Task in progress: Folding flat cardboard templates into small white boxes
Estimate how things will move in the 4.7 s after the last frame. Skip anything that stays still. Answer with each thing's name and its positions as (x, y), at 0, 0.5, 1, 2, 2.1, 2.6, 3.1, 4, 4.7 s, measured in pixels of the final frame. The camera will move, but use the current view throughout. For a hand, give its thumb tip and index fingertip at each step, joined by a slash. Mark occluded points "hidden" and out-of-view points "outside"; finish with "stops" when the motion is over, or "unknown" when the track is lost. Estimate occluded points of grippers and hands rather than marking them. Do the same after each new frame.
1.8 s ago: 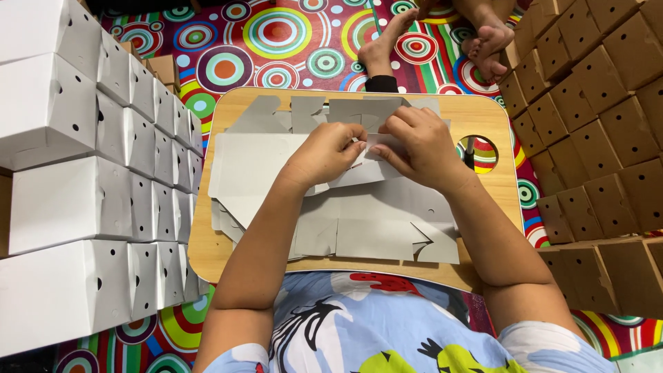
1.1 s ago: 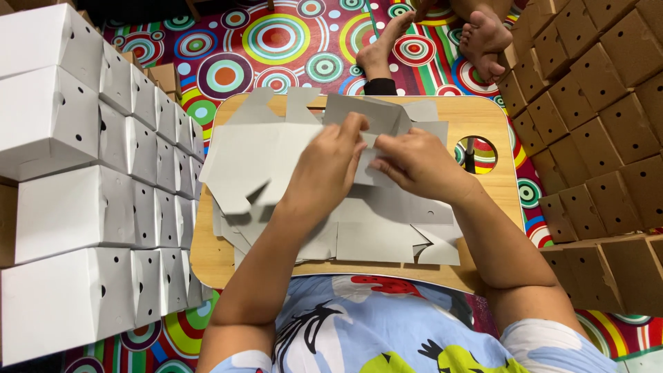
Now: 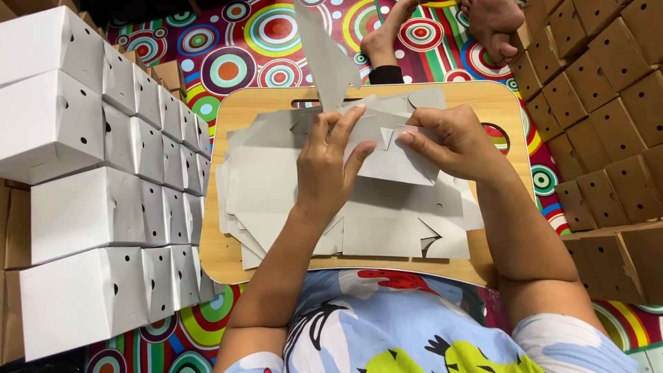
white cardboard box template: (375, 140) (377, 140) (373, 132) (382, 134) (362, 134) (334, 127) (363, 159) (368, 166) (372, 165)
left hand: (373, 143)/(361, 107) (373, 150)/(375, 122) (363, 154)/(365, 152) (380, 186)/(345, 144) (344, 177)/(307, 143) (304, 208)/(255, 146) (370, 197)/(347, 137) (380, 204)/(357, 152) (356, 178)/(347, 136)
right hand: (404, 132)/(408, 141) (398, 141)/(405, 145) (394, 152)/(406, 155) (446, 184)/(467, 131) (465, 168)/(515, 98) (420, 183)/(453, 69) (379, 197)/(372, 144) (384, 154)/(368, 147) (381, 144)/(388, 88)

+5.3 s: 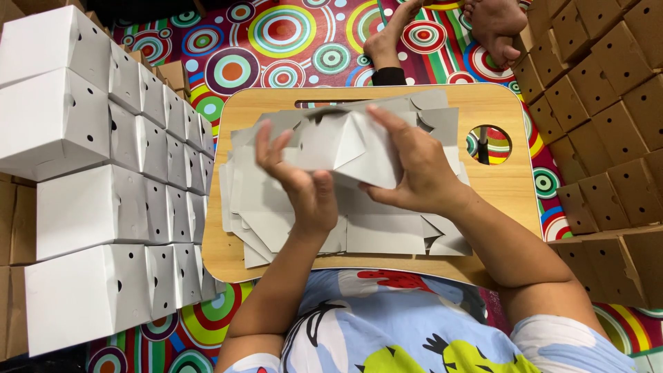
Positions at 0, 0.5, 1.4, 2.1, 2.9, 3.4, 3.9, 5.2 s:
white cardboard box template: (350, 148) (345, 147) (350, 154) (341, 153) (332, 154) (337, 149) (331, 152) outside
left hand: (324, 178)/(286, 133) (366, 211)/(312, 135) (380, 202)/(332, 140) (353, 172)/(316, 129) (311, 142)/(286, 121) (337, 152)/(291, 117) (328, 154)/(273, 122) (60, 219)/outside
right hand: (365, 186)/(376, 107) (430, 169)/(382, 113) (390, 169)/(354, 153) (368, 158)/(352, 123) (363, 161)/(344, 127) (371, 140)/(352, 119) (364, 173)/(342, 122) (412, 138)/(414, 111)

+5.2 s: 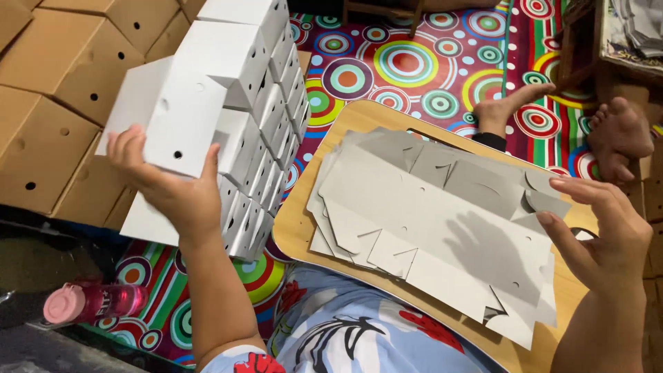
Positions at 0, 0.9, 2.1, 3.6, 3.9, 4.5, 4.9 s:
white cardboard box template: (171, 116) (205, 124) stops
white cardboard box template: (435, 223) (435, 223) (435, 223) (449, 220) (451, 221) (440, 223) (447, 219)
left hand: (221, 139)/(145, 135) (257, 143)/(223, 119) unknown
right hand: (543, 209)/(559, 186) (549, 207)/(555, 189) (263, 300)/(261, 294) (524, 185)/(553, 159) (529, 186)/(552, 175) (533, 201)/(567, 187) (534, 206)/(568, 189)

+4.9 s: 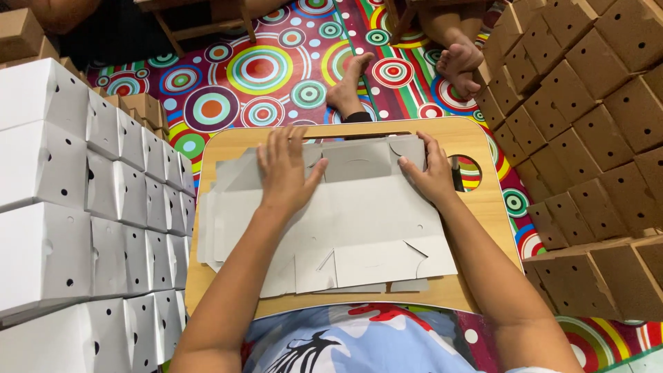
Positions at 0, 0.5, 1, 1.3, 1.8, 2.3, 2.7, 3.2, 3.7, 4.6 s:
white cardboard box template: (337, 212) (336, 213) (333, 216) (333, 216) (335, 219) (333, 219) (333, 219) (322, 218) stops
left hand: (325, 161)/(305, 129) (373, 168)/(366, 148) (359, 163)/(355, 147) (364, 170)/(353, 162) (365, 174)/(361, 163) (370, 171)/(371, 163) (366, 172)/(365, 160) (350, 171)/(339, 165) (354, 176)/(348, 159) (354, 166)/(349, 159)
right hand: (401, 160)/(419, 132) (397, 161)/(411, 139) (398, 159)/(413, 139) (400, 159)/(421, 142) (413, 157)/(413, 155) (403, 156)/(399, 160) (393, 161)/(391, 166) (386, 145)/(385, 156) (367, 158)/(360, 153) (416, 231)/(381, 197)

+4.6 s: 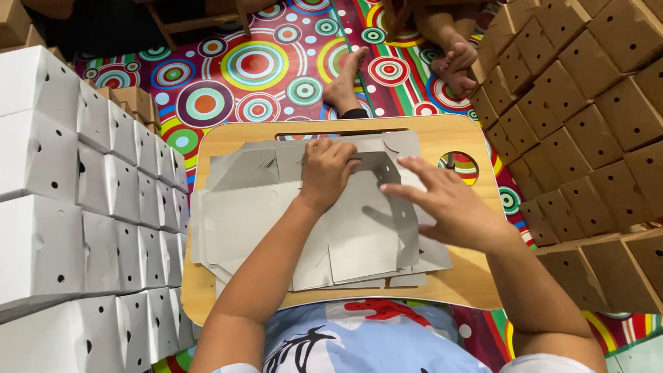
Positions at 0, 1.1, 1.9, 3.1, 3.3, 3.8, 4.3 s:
white cardboard box template: (326, 216) (341, 148) (323, 158) (355, 145) (365, 139) (347, 136) (350, 152)
left hand: (359, 161)/(355, 153) (366, 139)/(340, 138) (365, 142)/(358, 151) (382, 176)/(374, 123) (382, 165)/(375, 123) (324, 150)/(269, 119) (348, 159)/(325, 122)
right hand: (422, 226)/(389, 192) (399, 122)/(401, 130) (379, 146)/(388, 135) (387, 164)/(403, 107) (390, 184)/(402, 112) (402, 169)/(419, 104) (391, 199)/(382, 136)

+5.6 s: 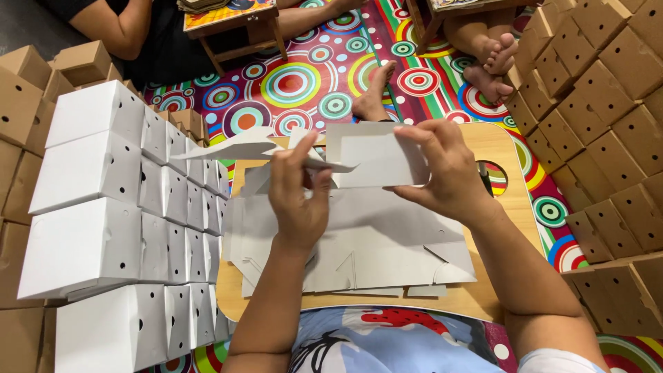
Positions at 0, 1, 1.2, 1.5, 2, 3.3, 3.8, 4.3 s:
white cardboard box template: (347, 155) (355, 163) (360, 164) (362, 162) (368, 150) (370, 159) (370, 163) (372, 165)
left hand: (332, 171)/(314, 134) (358, 160)/(345, 137) (361, 165)/(353, 139) (361, 159)/(350, 129) (375, 146)/(365, 113) (363, 161)/(370, 143) (398, 210)/(361, 150) (402, 210)/(369, 148)
right hand: (390, 184)/(398, 127) (388, 190)/(378, 148) (395, 191)/(385, 142) (393, 189)/(384, 140) (406, 170)/(401, 148) (394, 180)/(394, 161) (389, 189)/(391, 156) (389, 190)/(387, 147)

